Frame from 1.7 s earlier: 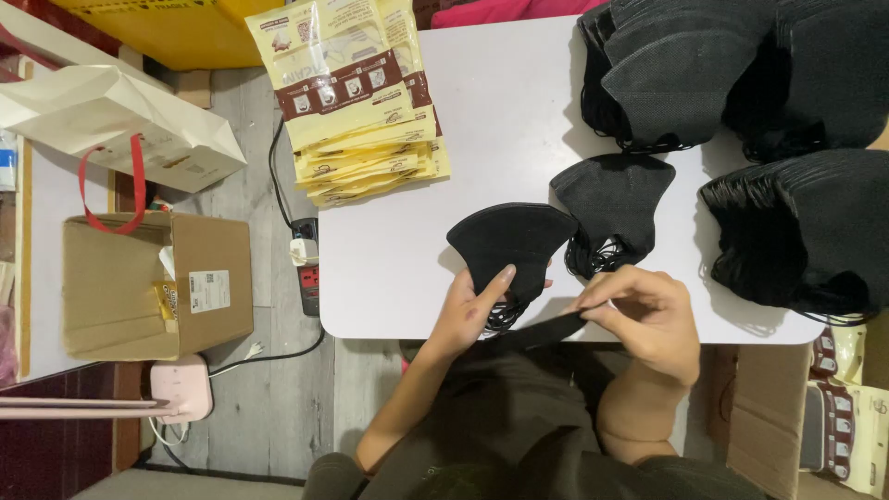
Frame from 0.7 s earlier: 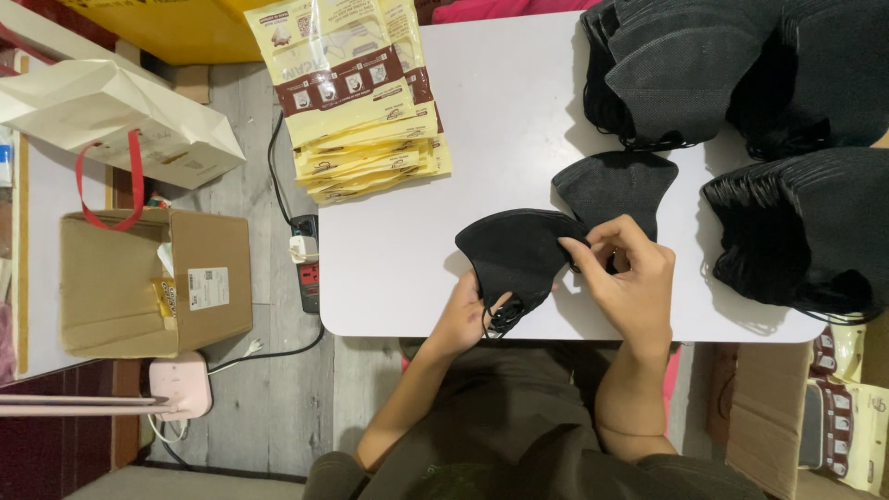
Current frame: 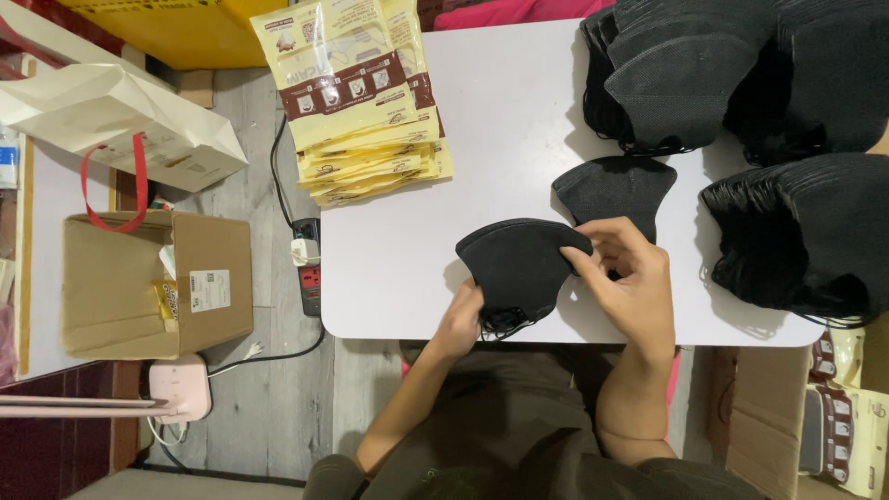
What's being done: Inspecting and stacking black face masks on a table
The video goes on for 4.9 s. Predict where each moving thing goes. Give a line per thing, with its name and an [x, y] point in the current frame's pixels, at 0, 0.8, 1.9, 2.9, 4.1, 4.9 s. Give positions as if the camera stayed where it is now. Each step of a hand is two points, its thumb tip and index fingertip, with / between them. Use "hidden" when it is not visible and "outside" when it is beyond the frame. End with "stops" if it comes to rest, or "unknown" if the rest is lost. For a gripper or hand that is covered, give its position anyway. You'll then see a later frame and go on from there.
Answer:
stack of black face masks: [521, 264] [517, 290] [517, 289] [523, 273] [524, 259] [515, 251]
left hand: [486, 293]/[509, 274] [488, 273]/[505, 252] [492, 268]/[509, 253] [528, 299]/[541, 271] [539, 288]/[553, 275] [542, 276]/[552, 266]
right hand: [570, 251]/[580, 233] [558, 278]/[559, 253] [556, 276]/[548, 248] [563, 255]/[564, 237] [573, 247]/[582, 218] [643, 199]/[654, 187]

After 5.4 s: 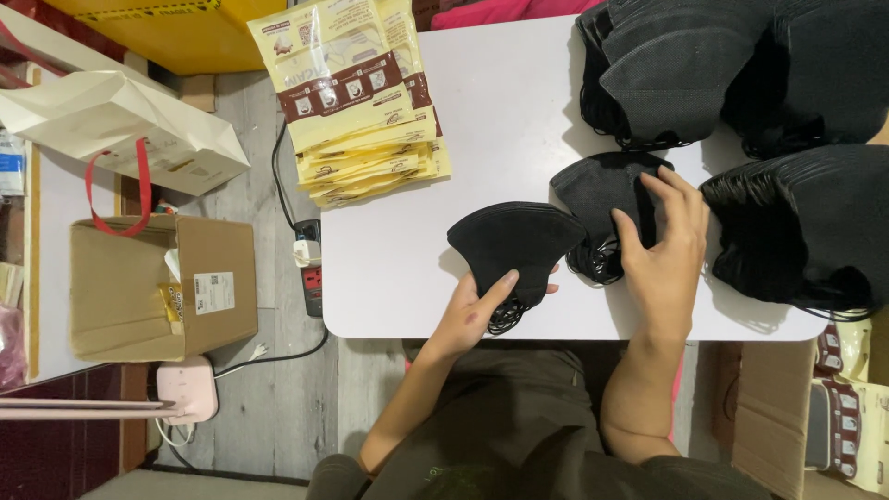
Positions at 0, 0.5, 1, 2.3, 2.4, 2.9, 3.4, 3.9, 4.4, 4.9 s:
stack of black face masks: [514, 249] [515, 252] [515, 253] [496, 240] [492, 234] [510, 187] [553, 212] [563, 211] [564, 218] [561, 222]
black face mask: [608, 194] [610, 200] [613, 202] [630, 224] [630, 232] [657, 279] [574, 307] [556, 263] [562, 223] hidden
left hand: [538, 273]/[548, 262] [527, 271]/[545, 266] [533, 277]/[546, 265] [503, 263]/[520, 248] [499, 260]/[519, 244] [515, 216]/[547, 211] [545, 239]/[576, 236] [541, 244]/[560, 242] [540, 262]/[565, 264] [539, 258]/[568, 260]
right hand: [616, 213]/[644, 180] [613, 216]/[650, 171] [615, 216]/[655, 171] [671, 214]/[673, 223] [678, 221]/[680, 224] [722, 257]/[716, 259] [631, 316]/[611, 308] [605, 268]/[625, 264] [615, 224]/[639, 238] [616, 214]/[655, 205]

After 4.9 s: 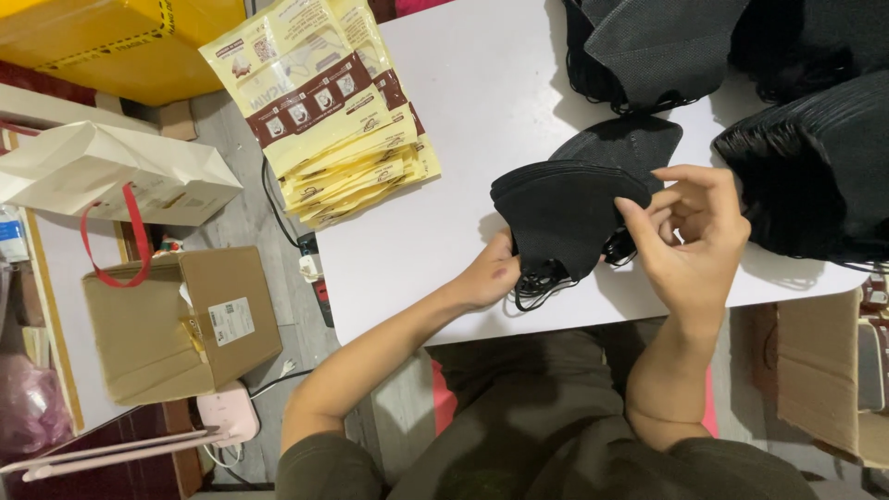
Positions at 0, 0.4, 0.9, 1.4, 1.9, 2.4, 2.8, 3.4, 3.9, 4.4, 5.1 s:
stack of black face masks: [564, 212] [565, 214] [560, 212] [562, 217] [561, 230] [546, 242] [542, 241] [545, 242] [540, 240] [545, 243] [560, 219]
left hand: [546, 254]/[577, 249] [551, 255]/[580, 245] [553, 257]/[576, 241] [550, 257]/[571, 234] [476, 211]/[560, 209] [541, 226]/[552, 175] [525, 203]/[549, 189] [531, 211]/[547, 193] [513, 205]/[533, 199] [517, 202]/[556, 178] [577, 265]/[599, 236]
right hand: [621, 196]/[663, 182] [626, 191]/[655, 199] [620, 189]/[649, 214] [626, 195]/[659, 191] [621, 204]/[654, 163] [596, 223]/[610, 182] [587, 231]/[589, 190] [589, 231]/[590, 192] [594, 237]/[589, 207] [598, 234]/[592, 209] [620, 201]/[620, 181]

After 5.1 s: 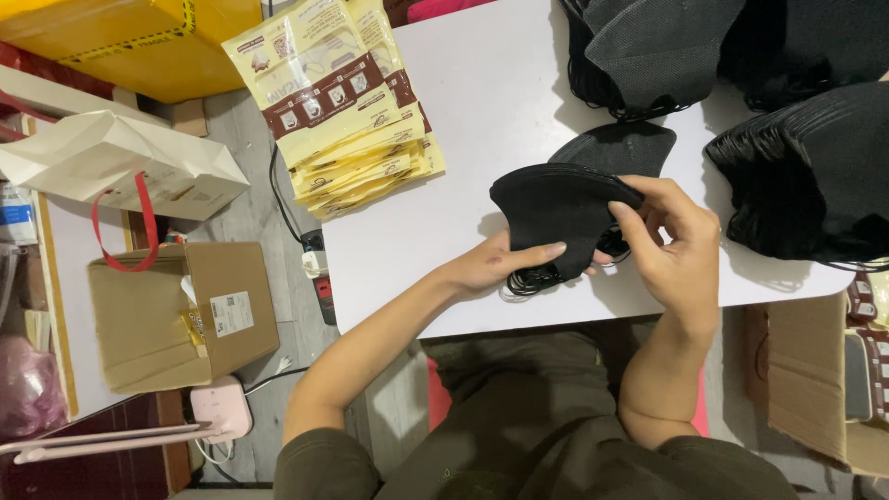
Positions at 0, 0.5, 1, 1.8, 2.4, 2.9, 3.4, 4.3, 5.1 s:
stack of black face masks: [560, 215] [554, 222] [558, 211] [538, 184] [537, 181] stops
black face mask: [622, 150] [622, 150] [622, 150] [622, 150] [622, 150] [629, 166] [633, 165] [639, 172] [639, 194]
left hand: [576, 257]/[597, 232] [555, 258]/[575, 241] [572, 258]/[590, 233] [545, 209]/[580, 207] [551, 206]/[578, 202] [556, 204]/[577, 195] [556, 201]/[573, 192] [550, 202]/[571, 193] [541, 204]/[573, 198]
right hand: [617, 200]/[618, 181] [612, 208]/[613, 189] [617, 198]/[619, 176] [645, 170]/[654, 157] [617, 181]/[648, 143] [615, 183]/[659, 128] [614, 185]/[657, 128] [622, 181]/[661, 148] [664, 166]/[682, 155]

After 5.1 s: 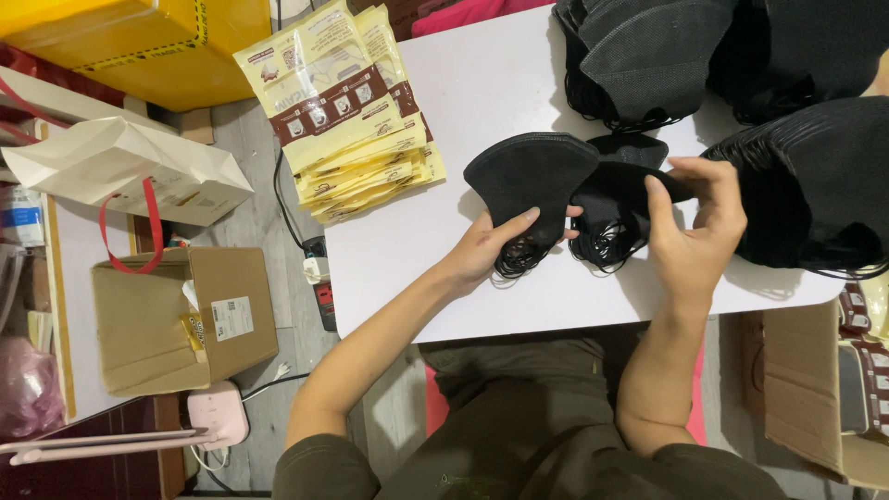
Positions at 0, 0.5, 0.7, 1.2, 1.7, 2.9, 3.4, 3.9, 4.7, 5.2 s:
stack of black face masks: [529, 185] [531, 188] [528, 186] [530, 189] [535, 188] [542, 178] [545, 208] [549, 212] [550, 216] [550, 221]
black face mask: [625, 193] [635, 210] [644, 213] [657, 227] [594, 261] [541, 227] hidden hidden hidden hidden
left hand: [538, 211]/[569, 206] [540, 212]/[571, 209] [537, 211]/[569, 207] [539, 213]/[572, 213] [540, 217]/[576, 219] [549, 234]/[564, 216] [550, 259]/[571, 248] [554, 262]/[574, 257] [555, 267]/[580, 265] [543, 273]/[555, 262]
right hand: [656, 175]/[674, 165] [675, 190]/[684, 183] [700, 188]/[709, 188] [726, 197]/[715, 185] [652, 240]/[649, 233] [590, 224]/[599, 214] [599, 201]/[618, 200] [600, 198]/[621, 204] [599, 203]/[615, 187] [592, 207]/[603, 206]

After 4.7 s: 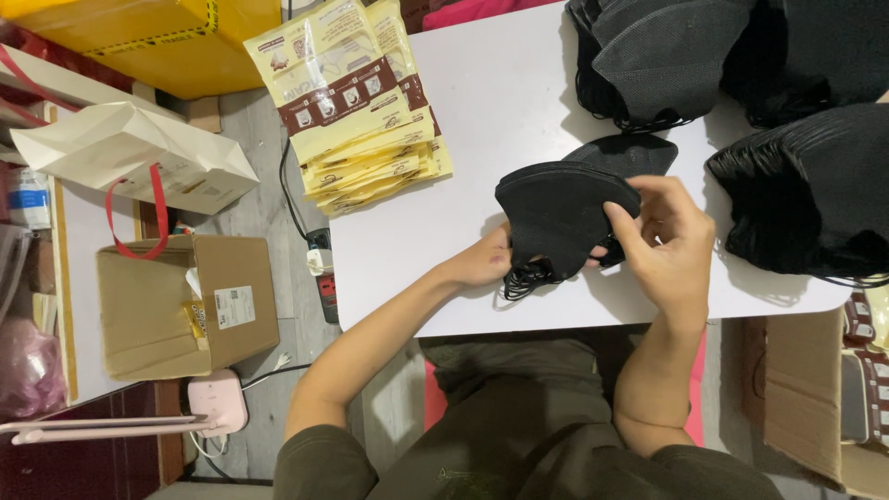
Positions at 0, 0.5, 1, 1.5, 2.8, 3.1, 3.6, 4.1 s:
left hand: [567, 266]/[592, 265] [552, 272]/[565, 261] [574, 288]/[590, 262] [501, 212]/[565, 228] [583, 267]/[597, 268] [573, 264]/[591, 267] [564, 257]/[581, 249] [580, 238]/[601, 221]
right hand: [613, 203]/[629, 187] [605, 207]/[616, 206] [613, 205]/[619, 207] [617, 204]/[621, 202] [616, 209]/[618, 205] [626, 208]/[632, 204] [608, 203]/[616, 200] [634, 186]/[646, 167]

